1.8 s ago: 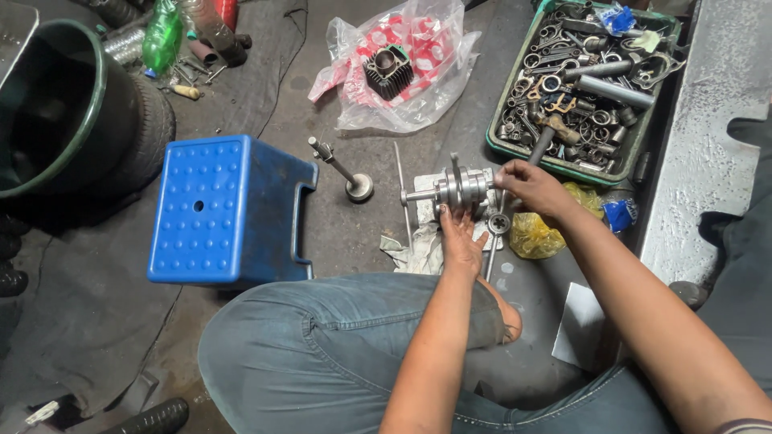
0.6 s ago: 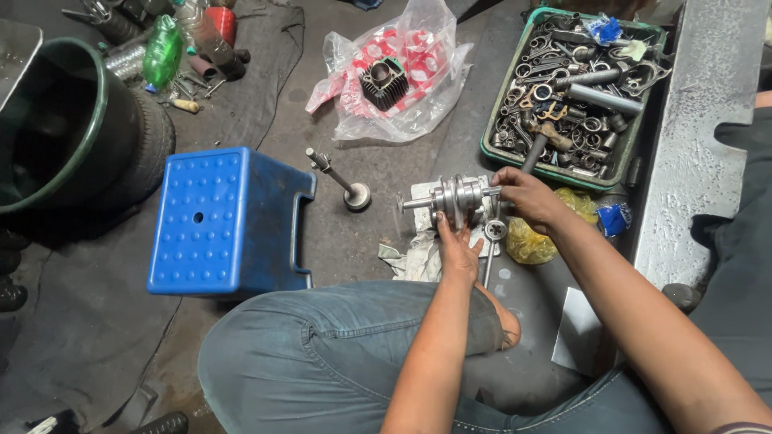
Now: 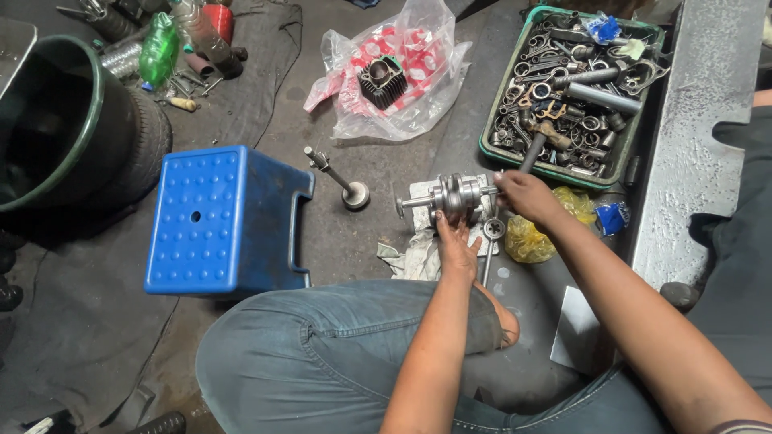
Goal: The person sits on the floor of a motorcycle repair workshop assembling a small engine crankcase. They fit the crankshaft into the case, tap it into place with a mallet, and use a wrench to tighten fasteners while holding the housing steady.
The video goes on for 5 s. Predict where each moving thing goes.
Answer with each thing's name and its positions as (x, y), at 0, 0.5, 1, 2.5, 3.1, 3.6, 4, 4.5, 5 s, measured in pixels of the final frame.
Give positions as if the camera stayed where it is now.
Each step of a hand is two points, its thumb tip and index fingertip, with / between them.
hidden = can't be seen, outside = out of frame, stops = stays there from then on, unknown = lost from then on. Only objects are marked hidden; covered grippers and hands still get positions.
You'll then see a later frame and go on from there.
left hand: (438, 215)/(447, 213) (438, 216)/(449, 212) (438, 215)/(450, 215) (438, 211)/(454, 208) (439, 208)/(449, 209) (439, 210)/(454, 205) (441, 207)/(448, 205) (438, 203)/(462, 202) (443, 202)/(462, 201)

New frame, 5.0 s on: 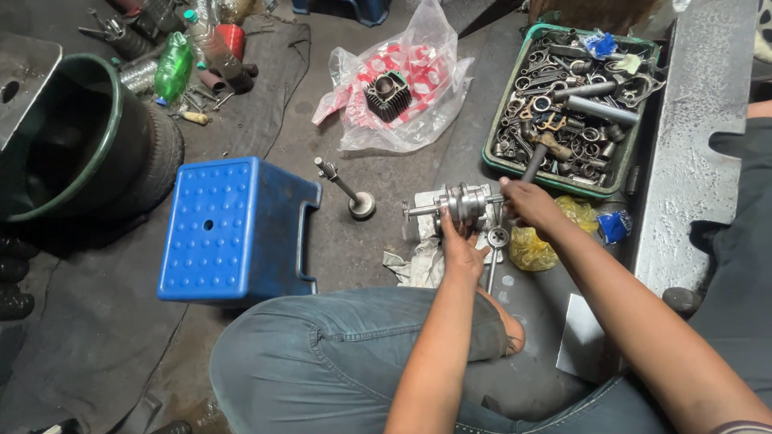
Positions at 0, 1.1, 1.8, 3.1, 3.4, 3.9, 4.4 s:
left hand: (442, 212)/(460, 211) (464, 214)/(479, 218) (446, 205)/(472, 196) (448, 206)/(475, 195) stops
right hand: (500, 187)/(500, 194) (487, 220)/(495, 211) (466, 183)/(469, 181) (466, 171)/(463, 169) (469, 174)/(466, 172) (468, 177)/(466, 175) (467, 187)/(467, 185)

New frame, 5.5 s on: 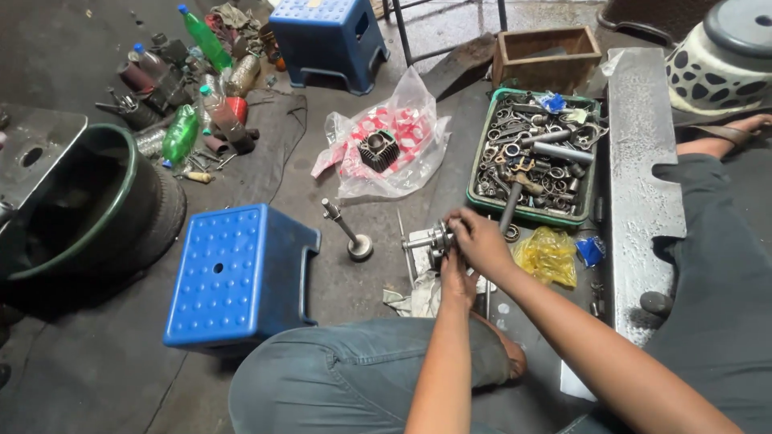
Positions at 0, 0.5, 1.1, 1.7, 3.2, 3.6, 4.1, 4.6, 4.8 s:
left hand: (453, 246)/(458, 236) (438, 248)/(455, 238) (434, 246)/(454, 237) (434, 247)/(453, 239) (427, 219)/(411, 205) (430, 223)/(401, 197) (428, 225)/(401, 199) (356, 206)/(341, 213) (351, 203)/(350, 212)

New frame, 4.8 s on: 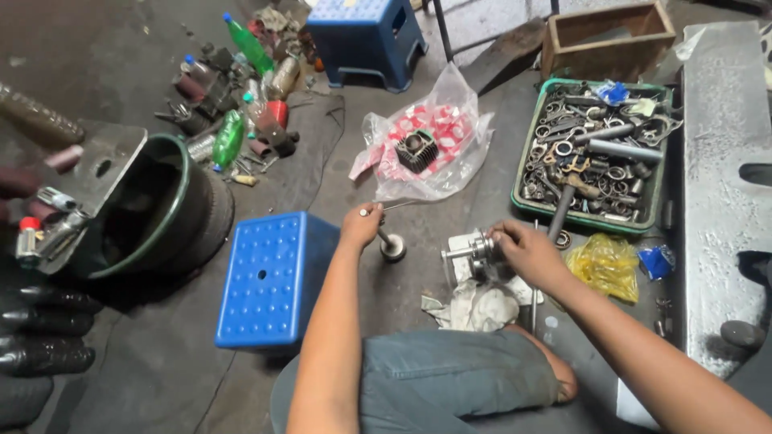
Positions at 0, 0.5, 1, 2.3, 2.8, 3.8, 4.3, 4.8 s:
steel crankshaft with connecting rod: (486, 248) (482, 245) (475, 244) (483, 257) (480, 264) stops
thin-handled steel die holder: (445, 256) (445, 256) (445, 256) (437, 267) (431, 268) stops
metal gauge stand with round base: (382, 235) (392, 240) (384, 244) (403, 225) stops
left hand: (381, 206)/(381, 214) (389, 229)/(390, 234) (387, 234)/(388, 236) (444, 264)/(446, 269) (435, 265)/(435, 268) (438, 256)/(440, 282) stops
right hand: (496, 236)/(492, 232) (495, 239)/(491, 239) (489, 237)/(486, 235) (522, 245)/(520, 255) (517, 253)/(517, 266) (512, 261)/(508, 257) (510, 261)/(507, 258) (516, 259)/(512, 256)

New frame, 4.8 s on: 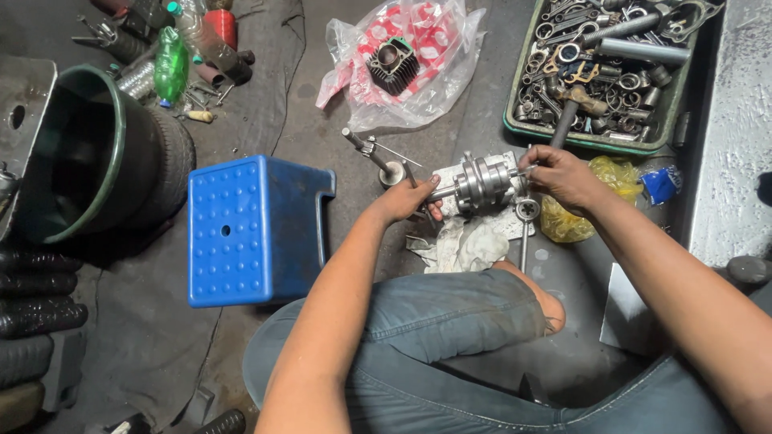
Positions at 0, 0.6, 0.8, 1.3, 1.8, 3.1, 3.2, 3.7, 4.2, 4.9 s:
steel crankshaft with connecting rod: (481, 182) (481, 182) (480, 182) (478, 184) (475, 182) (458, 183) (452, 183) (467, 182) (467, 176) (470, 173)
thin-handled steel die holder: (421, 198) (420, 196) (420, 196) (416, 196) (415, 195) (530, 216) (533, 219) (544, 218) (559, 190) (597, 120)
round steel die holder wrench: (527, 209) (527, 209) (527, 209) (527, 209) (527, 209) (527, 209) (527, 209) (522, 221) (530, 155) (524, 200)
left hand: (437, 179)/(438, 206) (434, 179)/(436, 206) (435, 179)/(436, 207) (432, 179)/(434, 206) (430, 178)/(432, 205) (463, 179)/(449, 171) (422, 163)/(411, 162) (430, 193)/(425, 194) (396, 152)/(413, 156) (413, 160)/(420, 164)
right hand: (525, 171)/(521, 169) (520, 165)/(519, 166) (524, 163)/(522, 172) (517, 167)/(518, 180) (515, 164)/(513, 167) (507, 194)/(507, 201) (513, 200)/(510, 208) (532, 226)/(549, 217) (567, 133)/(610, 79) (514, 156)/(515, 160)

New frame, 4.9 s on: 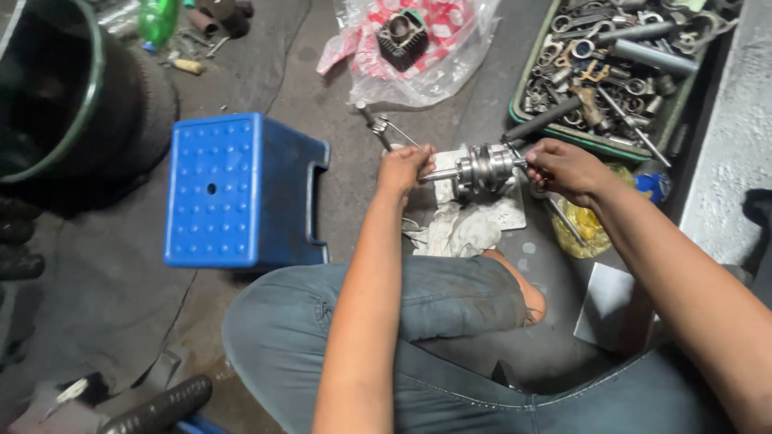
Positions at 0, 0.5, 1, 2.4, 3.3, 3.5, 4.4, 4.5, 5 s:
steel crankshaft with connecting rod: (482, 168) (470, 166) (473, 168) (488, 163) (487, 169) (491, 167) (505, 167) (499, 171) (500, 171)
left hand: (428, 147)/(433, 151) (423, 148)/(427, 153) (426, 156)/(431, 158) (476, 172)/(464, 153) (481, 170)/(471, 152) (482, 170)/(472, 152) stops
right hand: (529, 157)/(529, 161) (513, 155)/(512, 158) (515, 163)/(513, 157) (497, 174)/(484, 185) (497, 146)/(490, 145) (499, 139)/(493, 137) (507, 124)/(500, 128) (509, 142)/(503, 141) (503, 144)/(498, 144)

